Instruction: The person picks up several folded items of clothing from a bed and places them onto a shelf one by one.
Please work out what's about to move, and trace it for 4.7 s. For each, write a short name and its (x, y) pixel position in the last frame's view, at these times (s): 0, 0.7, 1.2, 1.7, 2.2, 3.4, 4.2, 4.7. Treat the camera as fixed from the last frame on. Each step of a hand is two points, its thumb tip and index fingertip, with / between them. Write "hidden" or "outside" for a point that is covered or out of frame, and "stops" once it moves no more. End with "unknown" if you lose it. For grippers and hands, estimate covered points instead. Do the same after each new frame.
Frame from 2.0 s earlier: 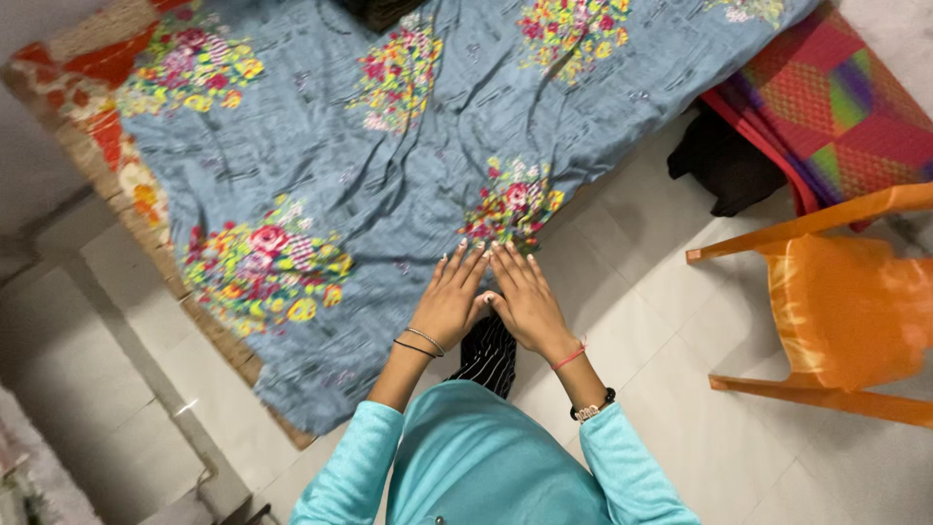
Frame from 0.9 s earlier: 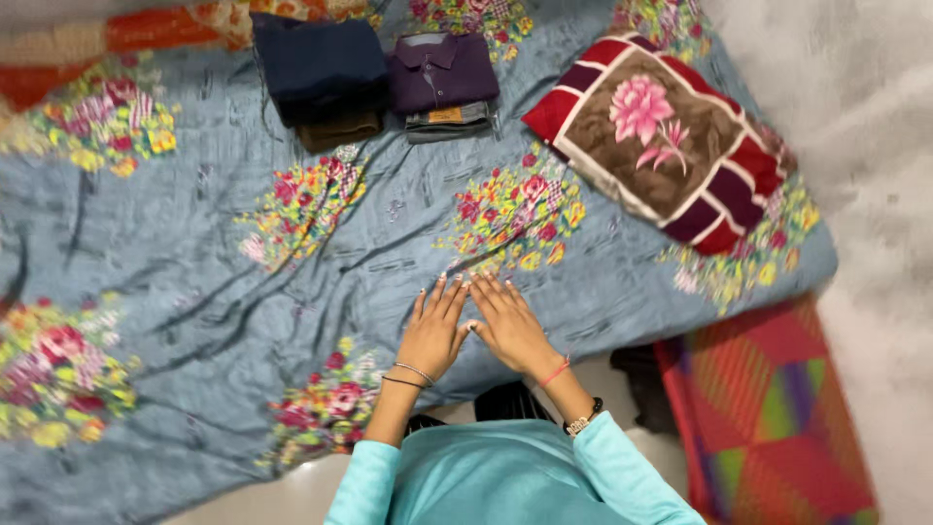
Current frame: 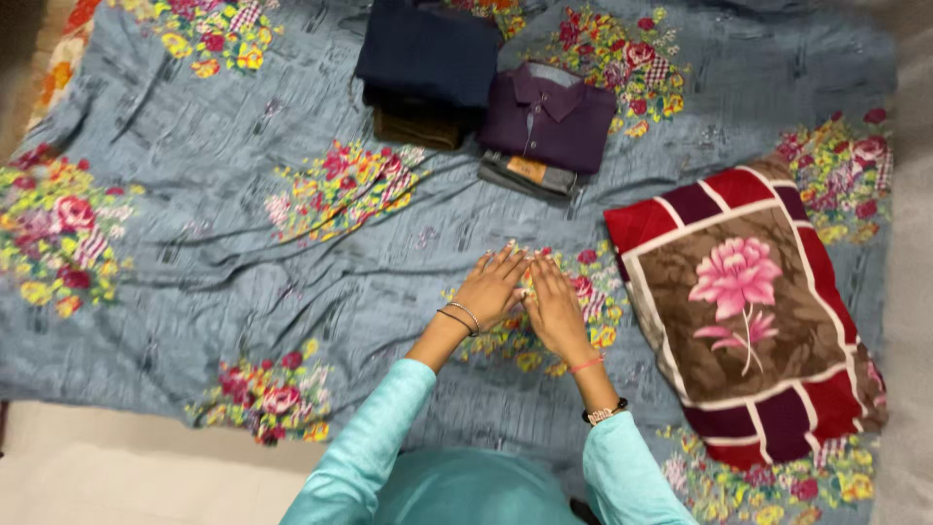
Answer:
folded purple collared shirt: (547, 120) (537, 141) (552, 145) (553, 278) (503, 375) (237, 482) outside outside
left hand: (523, 293)/(529, 256) (472, 161)/(470, 171) (501, 159)/(495, 154) (484, 284)/(487, 237) (430, 384)/(426, 340) outside/(157, 488) outside outside
right hand: (527, 297)/(535, 260) (585, 172)/(579, 178) (593, 170)/(591, 161) (595, 294)/(596, 273) (560, 359)/(557, 327) (332, 404)/(315, 372) (105, 381)/(80, 351) outside

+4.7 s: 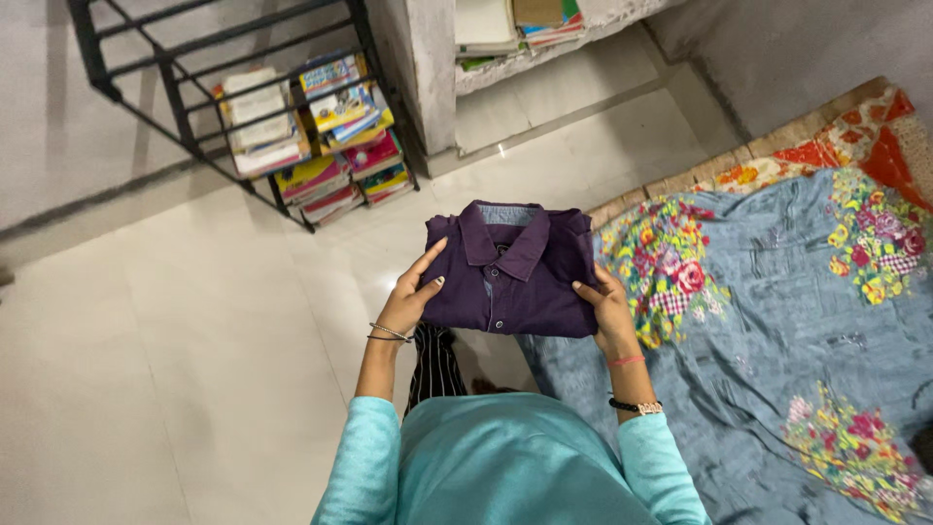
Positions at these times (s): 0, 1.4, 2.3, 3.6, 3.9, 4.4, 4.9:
folded purple collared shirt: (509, 273) outside outside outside outside outside hidden
left hand: (445, 283)/(446, 241) (512, 44)/(536, 10) outside outside (654, 37)/outside (585, 122)/(620, 100) (545, 228)/(586, 220)
right hand: (572, 286)/(573, 257) (609, 116)/(626, 97) outside outside (655, 35)/(696, 10) (586, 122)/(628, 117) (545, 233)/(589, 236)

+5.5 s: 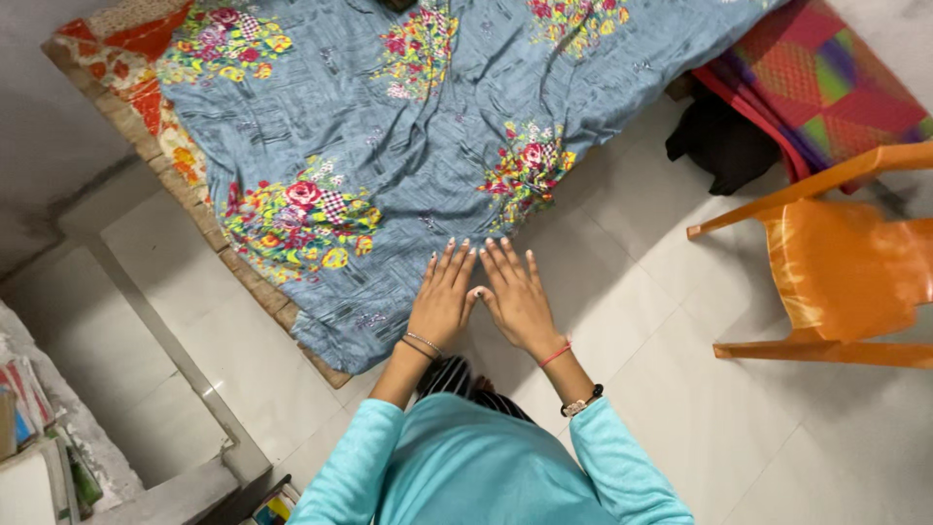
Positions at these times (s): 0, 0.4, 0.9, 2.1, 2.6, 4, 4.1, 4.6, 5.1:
folded grey jeans: outside outside outside outside outside (547, 10) (559, 23) (559, 90) (533, 181)
left hand: (476, 293)/(470, 250) (515, 240)/(511, 204) (539, 161)/(535, 124) (570, 3)/outside (467, 43)/(443, 52) (520, 68)/(523, 77) (535, 85)/(535, 89) (548, 156)/(543, 158) (542, 238)/(531, 235)
right hand: (479, 290)/(483, 250) (516, 242)/(518, 203) (547, 160)/(542, 125) (577, 6)/outside outside (582, 22)/(575, 32) (598, 40)/(591, 46) (595, 93)/(582, 100) (559, 160)/(550, 168)

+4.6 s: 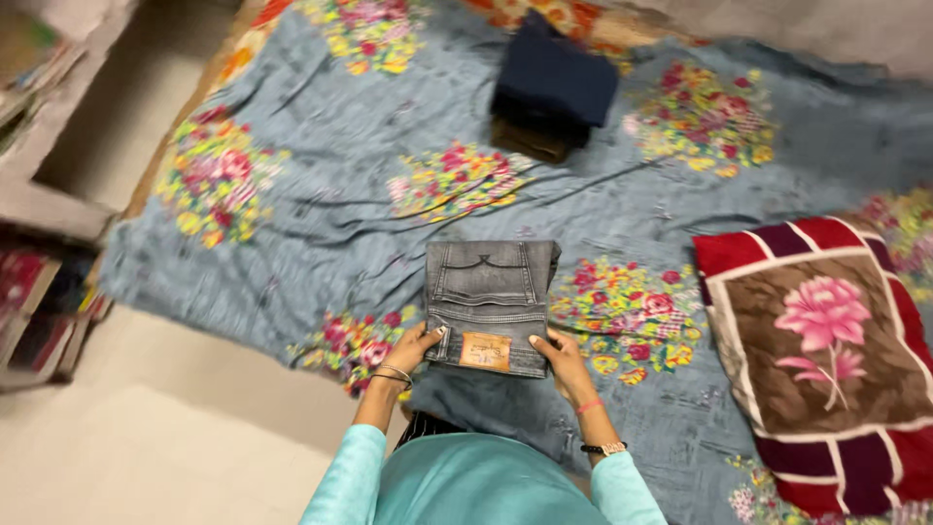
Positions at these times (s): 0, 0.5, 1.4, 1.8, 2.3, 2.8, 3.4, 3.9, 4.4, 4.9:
folded grey jeans: (490, 306) (363, 337) (61, 301) (2, 243) outside outside outside outside outside outside
left hand: (443, 332)/(450, 327) (340, 374)/(349, 361) (92, 352)/(106, 337) (43, 303)/(58, 291) (5, 243)/(25, 231) outside/(11, 158) (42, 44)/(61, 41) outside outside outside
right hand: (532, 341)/(526, 332) (435, 346)/(429, 341) (202, 294)/(199, 291) (152, 255)/(151, 252) (125, 225)/(125, 219) (111, 178)/(117, 174) (142, 39)/(146, 39) outside outside outside

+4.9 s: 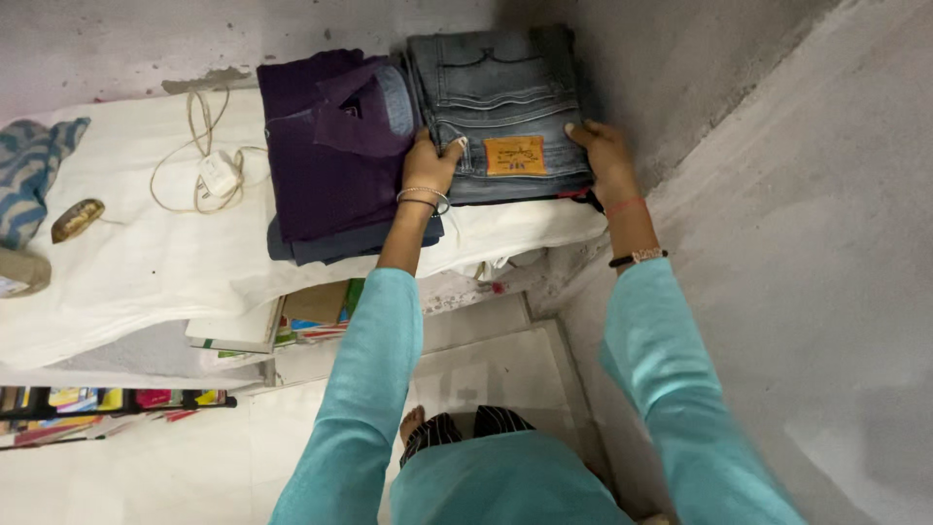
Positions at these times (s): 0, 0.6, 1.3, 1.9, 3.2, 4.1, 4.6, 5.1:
folded grey jeans: (499, 114) (488, 91) (488, 91) (488, 91) hidden hidden hidden hidden
left hand: (462, 138)/(428, 124) (502, 203)/(472, 148) (501, 227)/(493, 176) (495, 341)/(524, 302) outside outside outside outside
right hand: (568, 124)/(570, 119) (511, 171)/(520, 132) (507, 227)/(528, 183) (494, 341)/(535, 317) outside outside outside outside

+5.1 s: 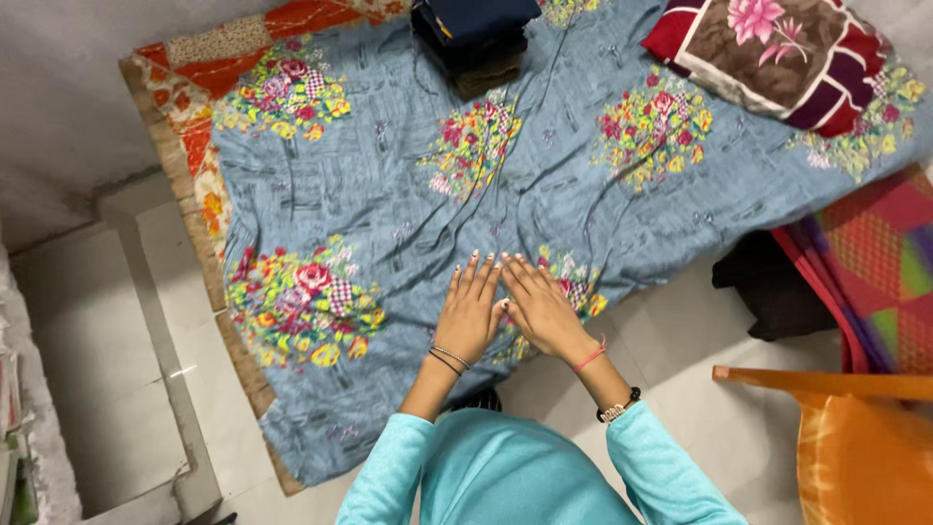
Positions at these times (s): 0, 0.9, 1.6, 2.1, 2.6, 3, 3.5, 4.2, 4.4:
folded navy blue garment: (481, 15) (481, 15) (491, 38) (492, 33) (526, 56) (506, 141) (425, 291) (283, 452) (245, 452)
left hand: (503, 302)/(496, 263) (540, 125)/(522, 101) (458, 76)/(458, 90) (462, 53)/(434, 32) (491, 111)/(465, 69) (479, 207)/(443, 161) (404, 350)/(367, 336) (280, 515)/(224, 516) (246, 516)/(189, 515)
right hand: (508, 306)/(504, 267) (555, 120)/(550, 90) (542, 27)/(536, 49) (520, 34)/(522, 39) (560, 72)/(553, 49) (546, 126)/(523, 126) (453, 237)/(432, 224) (313, 364)/(297, 354) (284, 364)/(271, 356)

